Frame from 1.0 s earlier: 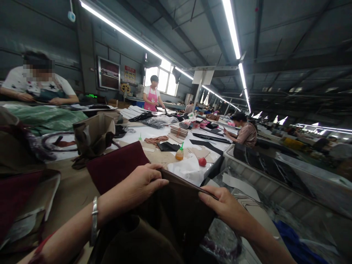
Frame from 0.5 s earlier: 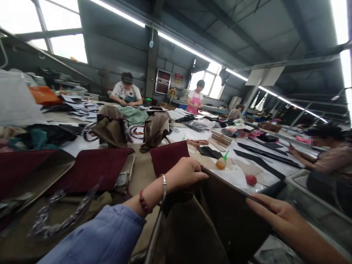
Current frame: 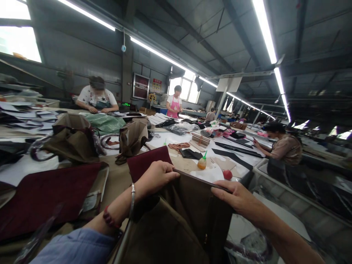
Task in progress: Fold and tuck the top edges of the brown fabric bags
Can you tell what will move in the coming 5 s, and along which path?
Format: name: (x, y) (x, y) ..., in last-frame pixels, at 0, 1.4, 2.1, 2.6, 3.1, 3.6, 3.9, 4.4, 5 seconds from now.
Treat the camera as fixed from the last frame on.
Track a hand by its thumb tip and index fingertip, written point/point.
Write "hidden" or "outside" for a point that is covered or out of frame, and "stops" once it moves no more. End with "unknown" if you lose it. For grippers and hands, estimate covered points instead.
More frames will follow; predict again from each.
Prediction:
brown fabric bag with maroon panel: (179, 221) (194, 218) (198, 219) (202, 217) (202, 216) (202, 213) (201, 210) (199, 209) (196, 208)
left hand: (179, 174)/(169, 182) (190, 170)/(184, 178) (185, 176)/(182, 181) (188, 173)/(183, 177) (191, 172)/(186, 177) (188, 171)/(184, 175) (187, 172)/(184, 176) (184, 174)/(179, 177) (180, 171)/(176, 172)
right hand: (212, 189)/(208, 195) (211, 181)/(213, 188) (202, 178)/(205, 186) (204, 181)/(208, 189) (205, 181)/(207, 188) (203, 178)/(207, 185) (197, 176)/(200, 183) (192, 174)/(193, 181) (189, 172)/(191, 180)

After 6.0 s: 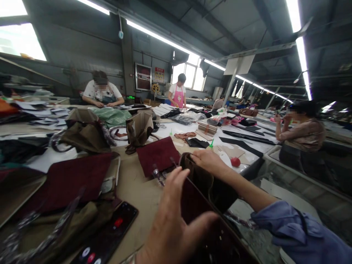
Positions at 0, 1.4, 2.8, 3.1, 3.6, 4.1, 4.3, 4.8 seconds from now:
brown fabric bag with maroon panel: (209, 204) (158, 238) (164, 212) (166, 211) (166, 208) (163, 209) stops
left hand: (210, 213)/(190, 173) (137, 202)/(137, 182) (136, 185)/(139, 179) (139, 185)/(142, 176) (140, 184)/(142, 178) (139, 187)/(140, 177) (142, 189)/(145, 176) (153, 197)/(157, 177)
right hand: (192, 155)/(195, 162) (159, 204)/(156, 188) (158, 173)/(162, 175) (159, 170)/(163, 172) (158, 169)/(163, 173) (157, 169)/(162, 172) (157, 170)/(161, 171) (158, 169)/(158, 169)

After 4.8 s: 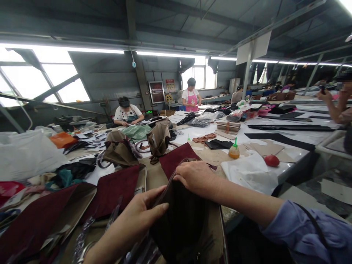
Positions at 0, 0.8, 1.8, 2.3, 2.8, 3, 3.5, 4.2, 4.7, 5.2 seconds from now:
brown fabric bag with maroon panel: (186, 220) (177, 218) (182, 210) (182, 208) (184, 205) (192, 209) (195, 216) (187, 217) (189, 215) (211, 217)
left hand: (173, 205)/(176, 186) (175, 185)/(179, 183) (171, 184)/(177, 179) (176, 187)/(180, 185) (184, 172)/(187, 173) (187, 177)/(191, 180) (190, 185)/(193, 188) (192, 182)/(197, 177) (197, 175)/(193, 172) (201, 179)/(209, 178)
right hand: (176, 177)/(177, 177) (174, 175)/(177, 176) (184, 166)/(184, 160) (183, 165)/(182, 165) (194, 170)/(188, 155) (213, 173)/(207, 173) (208, 176)/(197, 166) (196, 169)/(200, 170) (198, 168)/(199, 168) (217, 179)/(215, 168)

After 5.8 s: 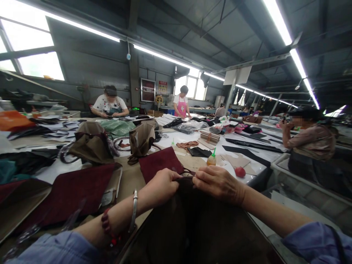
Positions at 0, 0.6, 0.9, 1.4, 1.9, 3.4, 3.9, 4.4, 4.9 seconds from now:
brown fabric bag with maroon panel: (193, 226) (189, 226) (190, 222) (190, 218) (191, 217) (188, 217) (186, 209) (183, 209) (182, 210)
left hand: (180, 187)/(188, 190) (179, 187)/(187, 190) (177, 186)/(186, 189) (181, 179)/(184, 186) (181, 181)/(186, 186) (179, 178)/(184, 181) stops
right hand: (198, 186)/(194, 184) (192, 187)/(196, 186) (192, 183)/(195, 180) (191, 181)/(196, 178) (194, 188)/(198, 177) (192, 183)/(192, 177) (189, 177)/(190, 181) (186, 179)/(187, 178) (184, 176)/(188, 182)

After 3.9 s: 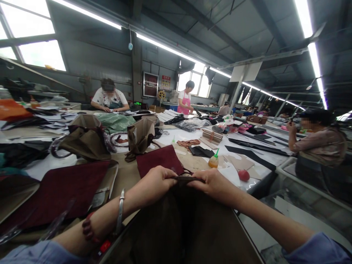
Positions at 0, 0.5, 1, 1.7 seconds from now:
left hand: (177, 183)/(183, 186) (176, 183)/(183, 185) (177, 182)/(181, 186) (183, 179)/(185, 184)
right hand: (190, 184)/(190, 188) (186, 186)/(187, 184) (184, 182)/(189, 188) (202, 189)/(208, 197)

